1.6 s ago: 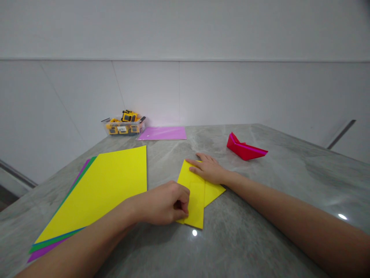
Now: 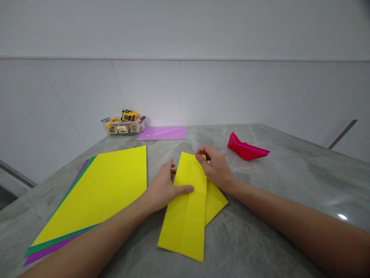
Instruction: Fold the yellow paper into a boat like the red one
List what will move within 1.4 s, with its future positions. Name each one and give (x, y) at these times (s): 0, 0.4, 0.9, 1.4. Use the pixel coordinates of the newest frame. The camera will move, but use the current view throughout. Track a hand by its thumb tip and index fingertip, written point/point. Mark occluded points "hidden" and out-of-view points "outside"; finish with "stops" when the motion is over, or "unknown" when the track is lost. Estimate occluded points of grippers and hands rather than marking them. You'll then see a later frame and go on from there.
folded yellow paper: (192, 199) (186, 188) (190, 207) (176, 170)
left hand: (194, 188)/(180, 161) (189, 180)/(188, 169) (186, 175)/(185, 173) (158, 153)/(153, 153)
right hand: (198, 156)/(196, 158) (187, 169)/(186, 171) (187, 191)/(190, 197) (187, 181)/(181, 179)

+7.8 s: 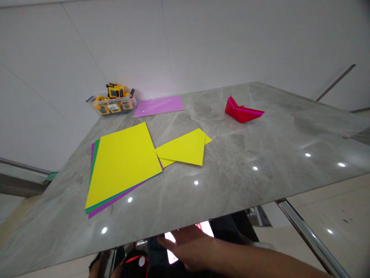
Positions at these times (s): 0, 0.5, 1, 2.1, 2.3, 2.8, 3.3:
folded yellow paper: (186, 148) (186, 148) (186, 148) (189, 149) (191, 150) (184, 142) (182, 129)
right hand: (186, 266)/(161, 238) (206, 237)/(192, 217) (201, 224)/(197, 220) (189, 151)/(182, 142) (202, 168)/(182, 146) (196, 136)/(191, 132) (187, 138)/(182, 133)

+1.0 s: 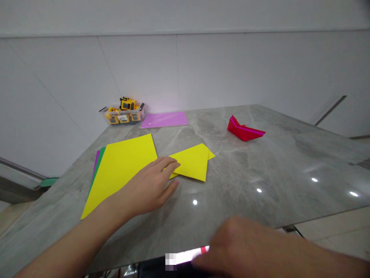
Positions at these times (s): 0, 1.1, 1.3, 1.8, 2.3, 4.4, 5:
folded yellow paper: (191, 161) (192, 163) (194, 164) (188, 155) (187, 143) (191, 150) (191, 152)
left hand: (177, 181)/(181, 166) (191, 182)/(188, 161) (190, 178)/(189, 162) (174, 161)/(181, 153) (184, 159)/(183, 157) unknown
right hand: (203, 249)/(199, 244) (193, 165)/(186, 155) (205, 185)/(186, 159) (201, 151)/(196, 146) (192, 152)/(187, 146) (193, 152)/(190, 144) (193, 153)/(191, 146)

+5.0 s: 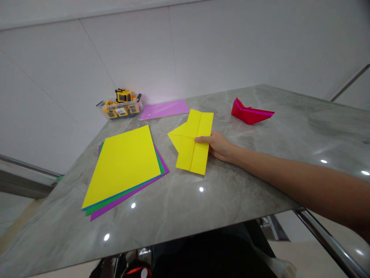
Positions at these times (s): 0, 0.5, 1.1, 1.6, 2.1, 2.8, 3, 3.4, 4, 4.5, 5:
folded yellow paper: (192, 140) (192, 152) (192, 160) stops
right hand: (195, 141)/(192, 133) (190, 149)/(193, 150) (192, 154)/(194, 157) (194, 153)/(197, 156) (191, 148)/(193, 148) (188, 134)/(189, 135) (192, 139)/(194, 140) (192, 155)/(196, 157) (192, 159)/(198, 161) (196, 175)/(203, 176) (199, 192)/(206, 194)

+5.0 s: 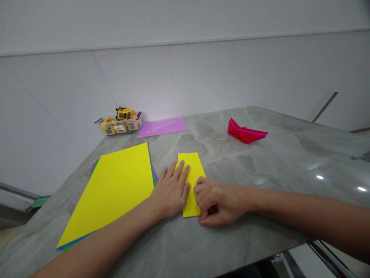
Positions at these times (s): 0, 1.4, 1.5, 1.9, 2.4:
folded yellow paper: (191, 182) (202, 132) (193, 145) (189, 168) (187, 166)
left hand: (189, 184)/(190, 168) (184, 172)/(162, 147) (185, 175)/(166, 153) (194, 188)/(189, 175) (184, 181)/(186, 180)
right hand: (202, 221)/(209, 223) (218, 145)/(215, 142) (217, 149)/(212, 148) (200, 181)/(193, 184) (203, 171)/(198, 173)

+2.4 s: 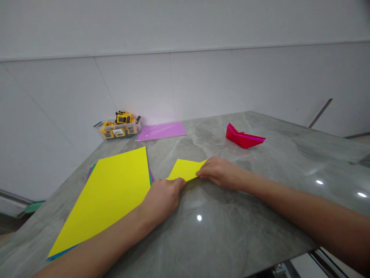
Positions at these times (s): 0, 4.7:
left hand: (182, 187)/(184, 186) (183, 197)/(184, 181)
right hand: (202, 176)/(197, 178) outside

